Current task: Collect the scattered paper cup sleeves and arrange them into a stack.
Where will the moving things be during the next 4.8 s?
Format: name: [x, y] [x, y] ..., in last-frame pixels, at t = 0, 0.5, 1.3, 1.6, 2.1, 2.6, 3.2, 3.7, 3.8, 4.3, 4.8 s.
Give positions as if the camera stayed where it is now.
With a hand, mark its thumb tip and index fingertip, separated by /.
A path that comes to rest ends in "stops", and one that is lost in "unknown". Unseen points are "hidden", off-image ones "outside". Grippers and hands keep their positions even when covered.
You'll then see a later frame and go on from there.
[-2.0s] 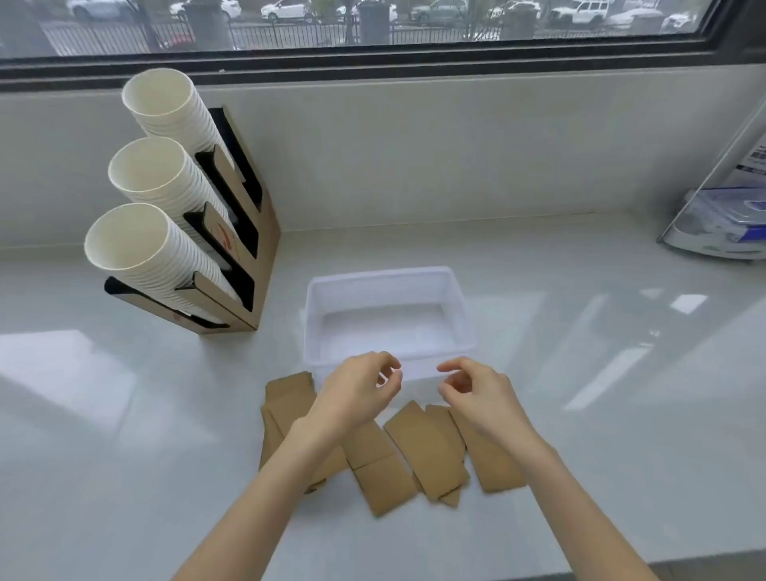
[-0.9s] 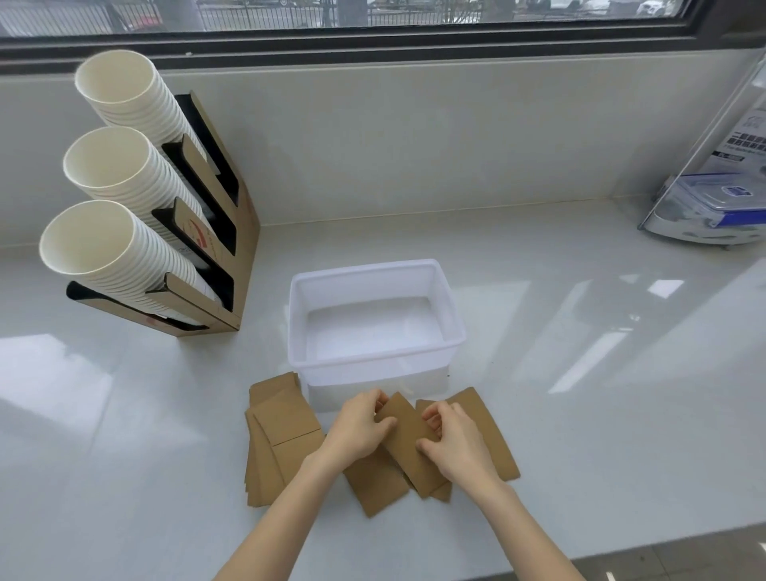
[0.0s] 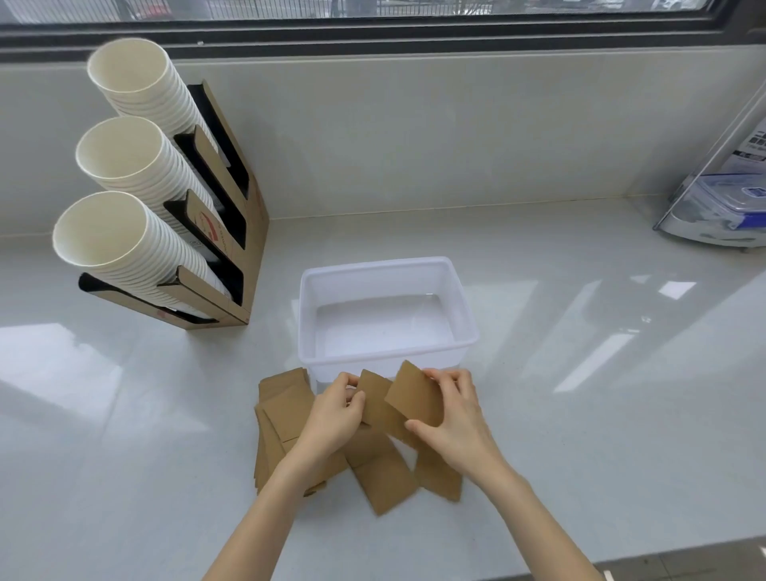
brown paper cup sleeve: [419, 399] [383, 407] [359, 404] [359, 403] [354, 405] hidden hidden hidden hidden hidden hidden
brown paper cup sleeve: [439, 465] [439, 465] [438, 451] [443, 441] [402, 425] [354, 434] [269, 404] [265, 402] [266, 403] hidden hidden
brown paper cup sleeve: [379, 468] [379, 468] [379, 468] [379, 468] [379, 468] [379, 468] [370, 460] [388, 436] [398, 429] [330, 405] [343, 400]
left hand: [359, 386]/[367, 384] [364, 394]/[372, 391] [322, 392]/[325, 382] [322, 389]/[326, 380] [333, 384]/[342, 383] [341, 395]/[337, 386] [256, 389]/[246, 380] [256, 386]/[246, 377] [257, 386]/[248, 376] [289, 387]/[288, 375] [327, 387]/[321, 375]
right hand: [404, 419]/[419, 366] [373, 431]/[380, 371] [433, 431]/[455, 397] [456, 397]/[453, 374] [393, 370]/[381, 359] [357, 373]/[352, 367] [353, 462]/[386, 414] [411, 416]/[395, 404] [419, 404]/[399, 396] [351, 388]/[339, 374] [367, 380]/[371, 349]

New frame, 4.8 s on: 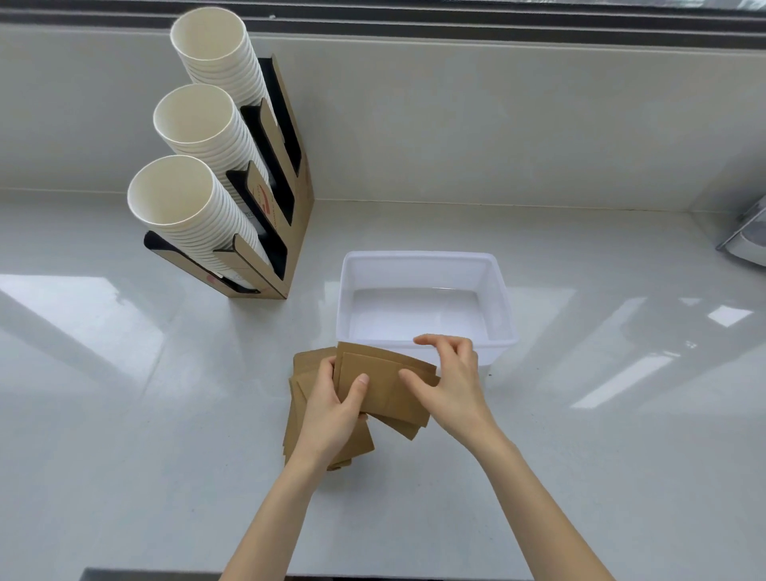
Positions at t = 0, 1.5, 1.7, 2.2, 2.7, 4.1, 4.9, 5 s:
left hand: [364, 369]/[358, 356] [417, 420]/[419, 378] [416, 420]/[422, 390] [414, 383]/[416, 371] [355, 363]/[360, 336] [316, 389]/[310, 385] [322, 404]/[321, 388] [318, 409]/[317, 387]
right hand: [403, 367]/[409, 338] [477, 417]/[469, 390] [477, 416]/[471, 393] [469, 391]/[467, 371] [400, 380]/[393, 368] [333, 401]/[331, 393] [320, 417]/[329, 395] [316, 420]/[325, 392]

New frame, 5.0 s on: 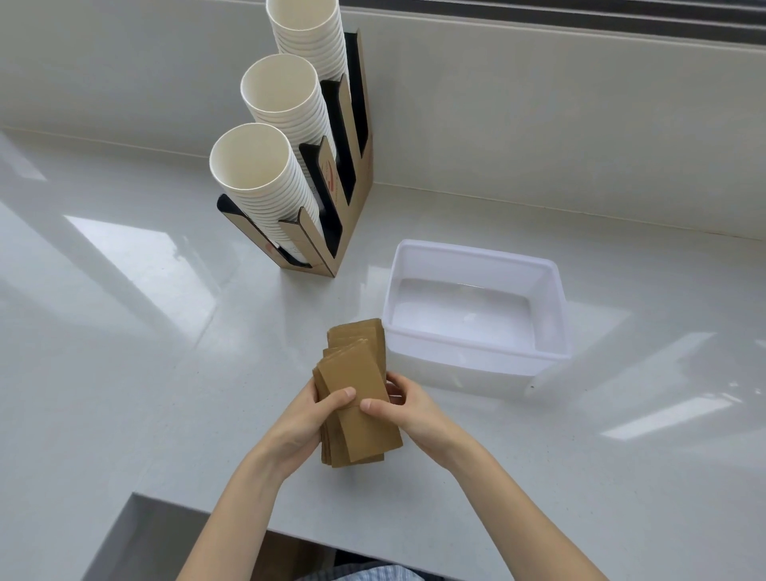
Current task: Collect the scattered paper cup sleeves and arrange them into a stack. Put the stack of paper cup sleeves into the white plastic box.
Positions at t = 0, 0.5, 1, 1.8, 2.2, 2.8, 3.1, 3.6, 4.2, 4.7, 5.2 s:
stack of brown paper cup sleeves: [358, 393] [362, 377] [443, 384] [438, 386] [432, 390] [439, 405] [443, 403] [442, 413] [439, 415] [444, 410] [451, 401]
left hand: [359, 391]/[358, 369] [375, 396]/[363, 354] [440, 422]/[437, 360] [450, 432]/[428, 350] [436, 429]/[428, 356] [437, 443]/[427, 366] [430, 436]/[421, 369] [420, 445]/[402, 366] [417, 444]/[412, 375] [425, 440]/[423, 375] [426, 423]/[420, 365]
right hand: [355, 401]/[364, 375] [372, 400]/[387, 342] [445, 426]/[462, 371] [424, 431]/[444, 378] [418, 433]/[442, 372] [447, 456]/[452, 378] [462, 444]/[459, 357] [454, 452]/[494, 376] [462, 451]/[483, 383] [465, 445]/[485, 379] [475, 428]/[486, 364]

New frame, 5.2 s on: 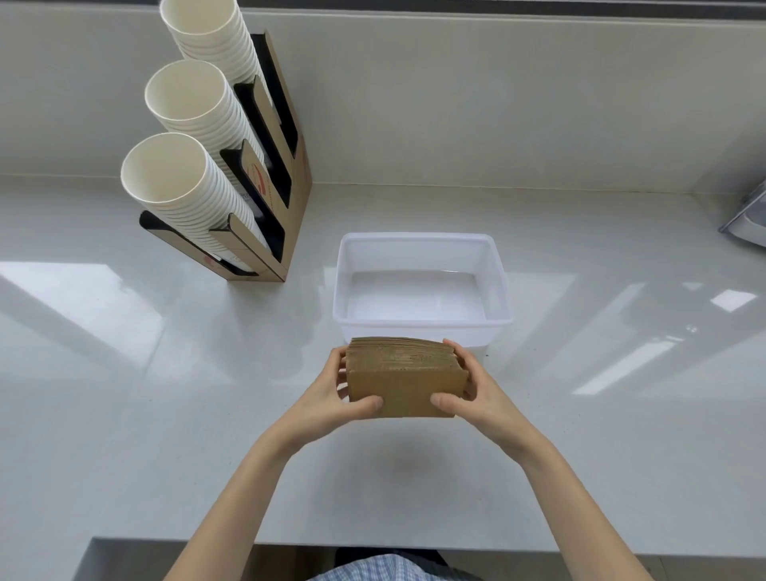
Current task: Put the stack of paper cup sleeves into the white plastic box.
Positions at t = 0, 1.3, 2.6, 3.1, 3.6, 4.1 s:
stack of brown paper cup sleeves: [405, 379] [380, 304] [398, 260] [387, 274] [368, 288] [368, 290]
left hand: [381, 403]/[372, 350] [377, 297]/[358, 274] [343, 236]/[343, 229] [344, 249]/[339, 237] [340, 263]/[340, 249] [340, 260]/[338, 247]
right hand: [430, 401]/[436, 339] [405, 305]/[409, 304] [399, 242]/[395, 255] [385, 257]/[388, 267] [363, 267]/[375, 280] [375, 258]/[389, 263]

